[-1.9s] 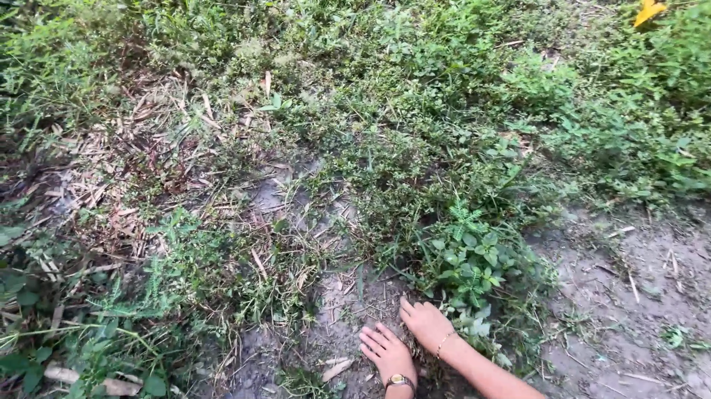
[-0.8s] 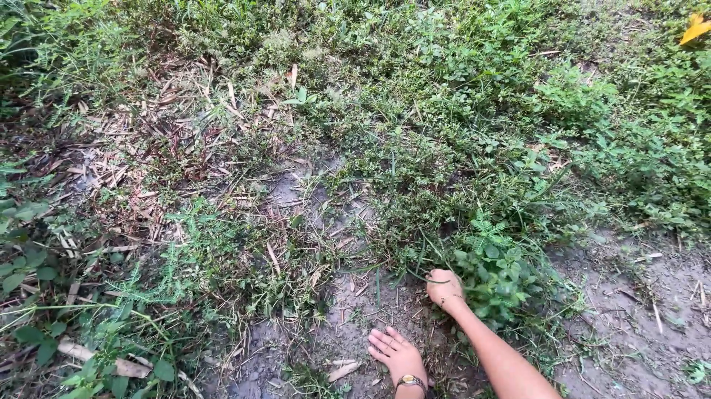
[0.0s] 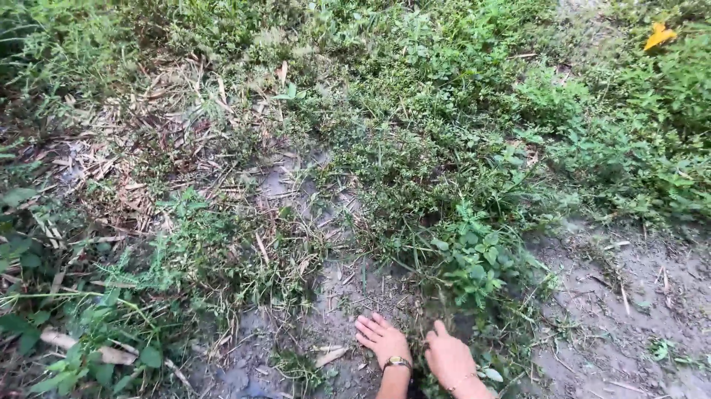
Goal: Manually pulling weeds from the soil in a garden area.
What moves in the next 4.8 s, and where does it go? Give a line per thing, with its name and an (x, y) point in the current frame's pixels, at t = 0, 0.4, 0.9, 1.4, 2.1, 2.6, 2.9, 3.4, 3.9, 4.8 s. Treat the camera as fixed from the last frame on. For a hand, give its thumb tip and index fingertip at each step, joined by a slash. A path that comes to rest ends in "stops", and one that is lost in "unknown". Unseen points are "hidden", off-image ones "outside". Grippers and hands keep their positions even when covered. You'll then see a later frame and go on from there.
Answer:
bunch of leafy green weeds: (471, 268) (471, 268) (471, 268) (471, 268) (471, 268) (471, 268) (471, 268) (471, 268) (483, 270) (462, 346)
right hand: (428, 350)/(433, 345) (410, 325)/(406, 311) (405, 273)/(404, 268) (415, 284)/(412, 278) (429, 343)/(425, 332) (429, 293)/(428, 292) (436, 293)/(430, 292) (453, 345)/(440, 334) (453, 293)/(453, 291) (437, 331)/(429, 328)

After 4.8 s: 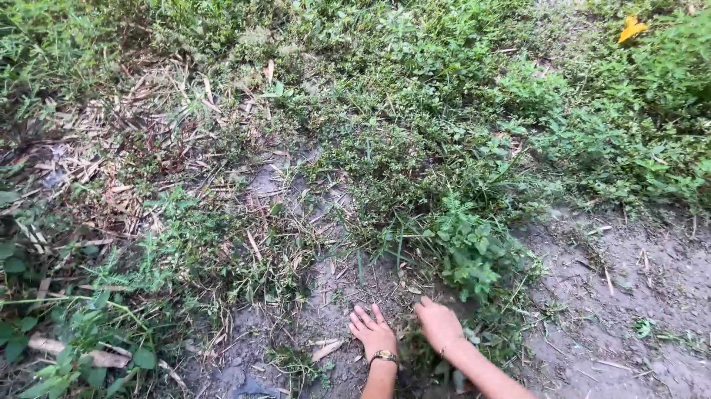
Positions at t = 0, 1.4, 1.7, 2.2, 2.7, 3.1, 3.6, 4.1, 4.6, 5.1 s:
bunch of leafy green weeds: (453, 332) (419, 329) (443, 344) (468, 318) (466, 291) (479, 275) (483, 277) (487, 276) stops
left hand: (380, 327)/(372, 305) (388, 334)/(375, 304) (403, 368)/(373, 305) (404, 370)/(375, 308) (403, 369)/(375, 308) (380, 328)/(375, 305) (376, 328)/(372, 307) (378, 328)/(373, 305) (381, 327)/(376, 303) (382, 321)/(375, 300)
right hand: (429, 319)/(421, 317) (388, 298)/(387, 295) (426, 306)/(426, 306) (468, 283)/(445, 260) (456, 275)/(441, 264) (459, 273)/(454, 253) (456, 275)/(452, 278) (459, 275)/(455, 277) (467, 277)/(463, 281) (470, 274)/(462, 278)

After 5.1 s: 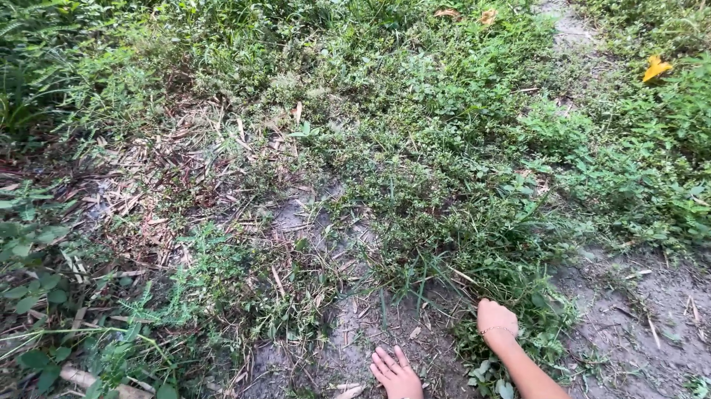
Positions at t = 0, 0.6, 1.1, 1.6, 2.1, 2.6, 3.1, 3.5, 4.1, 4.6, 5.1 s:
bunch of leafy green weeds: (513, 321) (511, 328) (511, 334) (518, 344) (675, 394) outside outside outside outside outside outside
left hand: (401, 362)/(394, 339) (403, 366)/(394, 342) (402, 366)/(394, 342) (412, 383)/(392, 342) (411, 369)/(396, 341) (463, 361)/(437, 363) (450, 373)/(450, 383) (435, 348)/(435, 342) (384, 340)/(386, 324) (370, 345)/(372, 332) (367, 330)/(368, 332)
right hand: (493, 315)/(484, 318) (482, 313)/(486, 323) (497, 327)/(489, 329) (530, 326)/(514, 322) (670, 360)/(673, 362) (488, 390)/outside (510, 396)/(503, 398) (505, 397)/(502, 395) (492, 387)/(505, 398) stops

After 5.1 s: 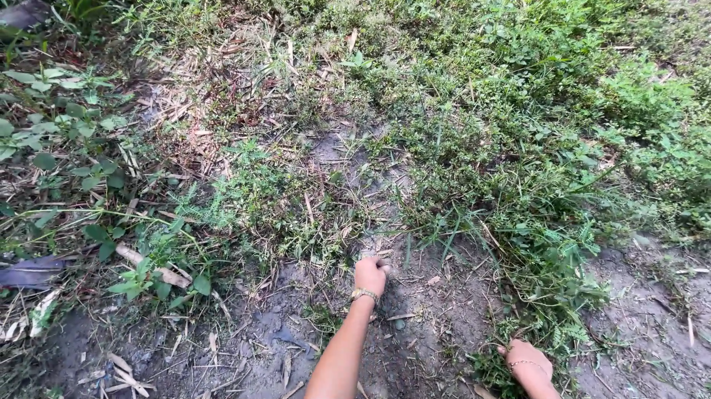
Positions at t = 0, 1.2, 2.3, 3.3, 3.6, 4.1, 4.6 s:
bunch of leafy green weeds: (507, 368) (507, 368) (506, 374) (463, 305) (538, 89) (257, 212) (257, 212)
small grassy weed tuft: (323, 320) (323, 320) (323, 320) (323, 320) (323, 320) (319, 276) hidden
left hand: (387, 267)/(387, 270) (389, 275)/(369, 287) (384, 277)/(375, 286) (373, 300)/(375, 306) (311, 265)/(280, 263) (303, 271)/(296, 269) (387, 303)/(405, 271)
right hand: (497, 344)/(513, 358) (497, 347)/(512, 363) (517, 359)/(511, 364) (447, 283)/(452, 297) (505, 95)/(515, 114) (377, 215)/(376, 199) (435, 334)/(434, 300)

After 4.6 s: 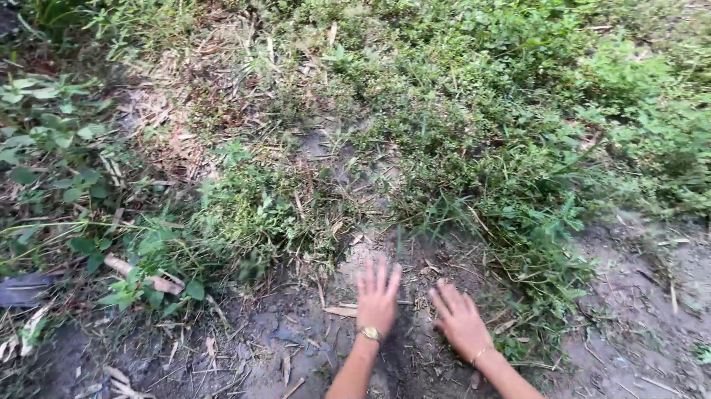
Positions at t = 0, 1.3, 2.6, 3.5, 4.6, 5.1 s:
left hand: (384, 297)/(399, 264) (456, 310)/(437, 297) (413, 313)/(391, 261) stops
right hand: (433, 324)/(430, 290) (491, 303)/(507, 281) (489, 260)/(485, 241) (505, 273)/(496, 279) (462, 254)/(446, 229) (453, 265)/(437, 240)

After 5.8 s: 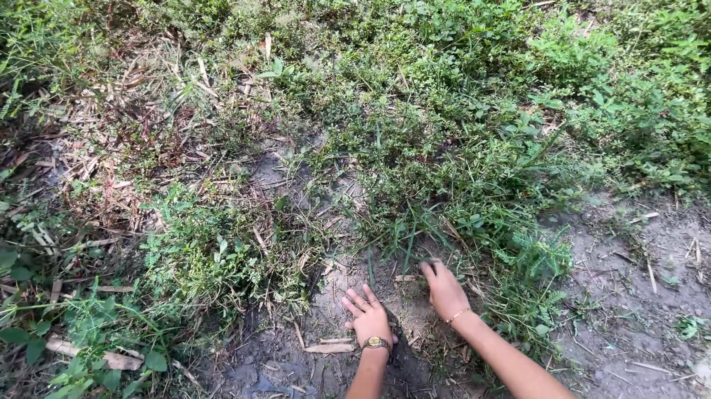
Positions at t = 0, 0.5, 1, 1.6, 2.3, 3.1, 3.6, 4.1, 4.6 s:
right hand: (437, 285)/(423, 260) (442, 279)/(418, 250) (418, 264)/(392, 253) (424, 254)/(393, 232) (437, 314)/(411, 298) (430, 243)/(413, 232) (421, 268)/(395, 257) (442, 286)/(414, 276) (487, 331)/(463, 296)

